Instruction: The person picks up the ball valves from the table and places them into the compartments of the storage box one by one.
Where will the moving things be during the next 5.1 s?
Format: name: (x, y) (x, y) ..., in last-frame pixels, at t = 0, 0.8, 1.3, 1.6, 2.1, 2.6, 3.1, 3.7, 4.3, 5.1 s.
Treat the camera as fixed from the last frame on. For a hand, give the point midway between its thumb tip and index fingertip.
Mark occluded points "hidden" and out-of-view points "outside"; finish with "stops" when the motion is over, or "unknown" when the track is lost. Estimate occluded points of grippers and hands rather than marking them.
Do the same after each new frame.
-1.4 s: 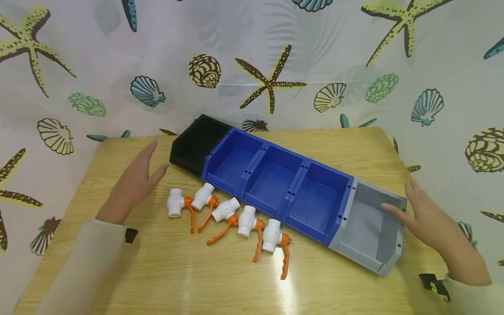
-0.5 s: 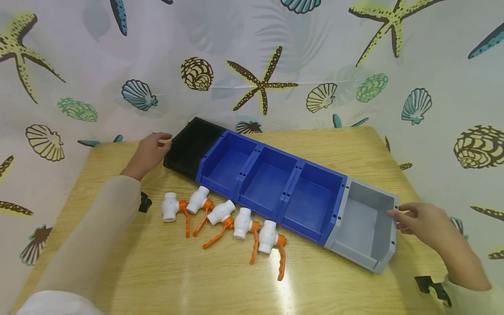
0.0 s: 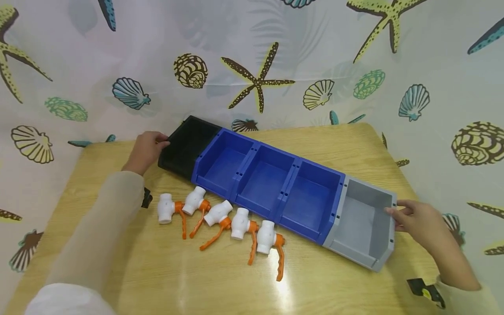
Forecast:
black, blue and gray five-compartment storage box: (266, 183) (264, 179) (260, 173) (256, 169) (246, 164) (236, 159) (234, 153) (233, 149) (232, 145) (232, 144)
left hand: (174, 142) (168, 145) (163, 148) (155, 149) (143, 153) (131, 157) (130, 155) stops
right hand: (385, 203) (380, 193) (373, 179) (364, 167) (348, 154) (334, 143) (328, 134) (325, 128) stops

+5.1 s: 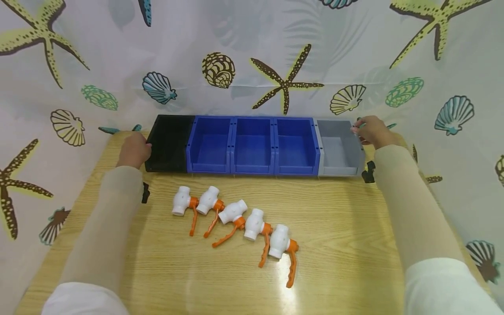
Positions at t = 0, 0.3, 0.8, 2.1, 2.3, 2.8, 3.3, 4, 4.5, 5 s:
right hand: (349, 130) (348, 129) (348, 129) (348, 131) (342, 139) (322, 200) (316, 243) (299, 266) (293, 265) (295, 259)

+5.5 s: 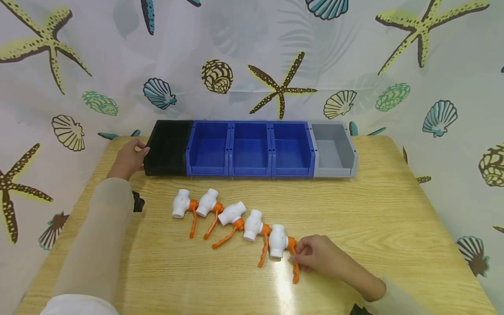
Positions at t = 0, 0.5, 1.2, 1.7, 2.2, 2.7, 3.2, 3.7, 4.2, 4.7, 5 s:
white ball valve with orange handle: (283, 243) (284, 243) (285, 239) (289, 231) (296, 224) (309, 211) (329, 191) (339, 178) (344, 167) (346, 155) (342, 151)
right hand: (293, 255) (293, 251) (295, 248) (298, 241) (305, 234) (315, 222) (333, 204) (341, 190) (346, 178) (347, 167) (345, 163)

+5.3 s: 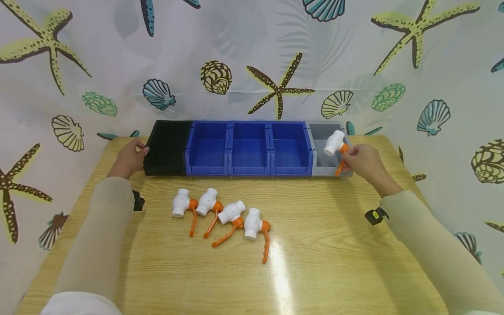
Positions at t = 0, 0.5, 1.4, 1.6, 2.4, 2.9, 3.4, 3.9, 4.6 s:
white ball valve with orange handle: (339, 147) (334, 142) (325, 142) (324, 142) (322, 144) stops
right hand: (342, 159) (336, 154) (330, 154) (326, 153) stops

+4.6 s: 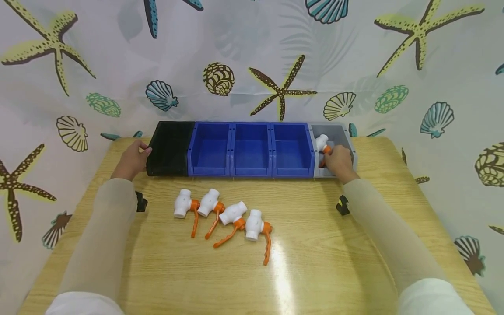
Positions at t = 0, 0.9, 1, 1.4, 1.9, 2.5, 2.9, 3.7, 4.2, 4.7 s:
right hand: (326, 158) (327, 159) (327, 163) (318, 189) (297, 213) (279, 232) (273, 237) (268, 239) (270, 234) (270, 233)

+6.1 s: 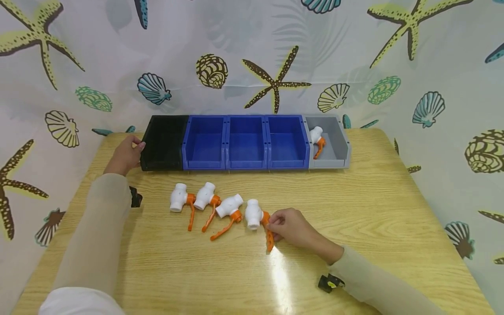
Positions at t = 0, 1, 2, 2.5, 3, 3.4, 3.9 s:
white ball valve with orange handle: (259, 216) (292, 164) (290, 140) (284, 138) (282, 138) (282, 139) (281, 142)
right hand: (268, 224) (298, 175) (296, 152) (291, 149) (287, 148) (287, 148) (283, 151)

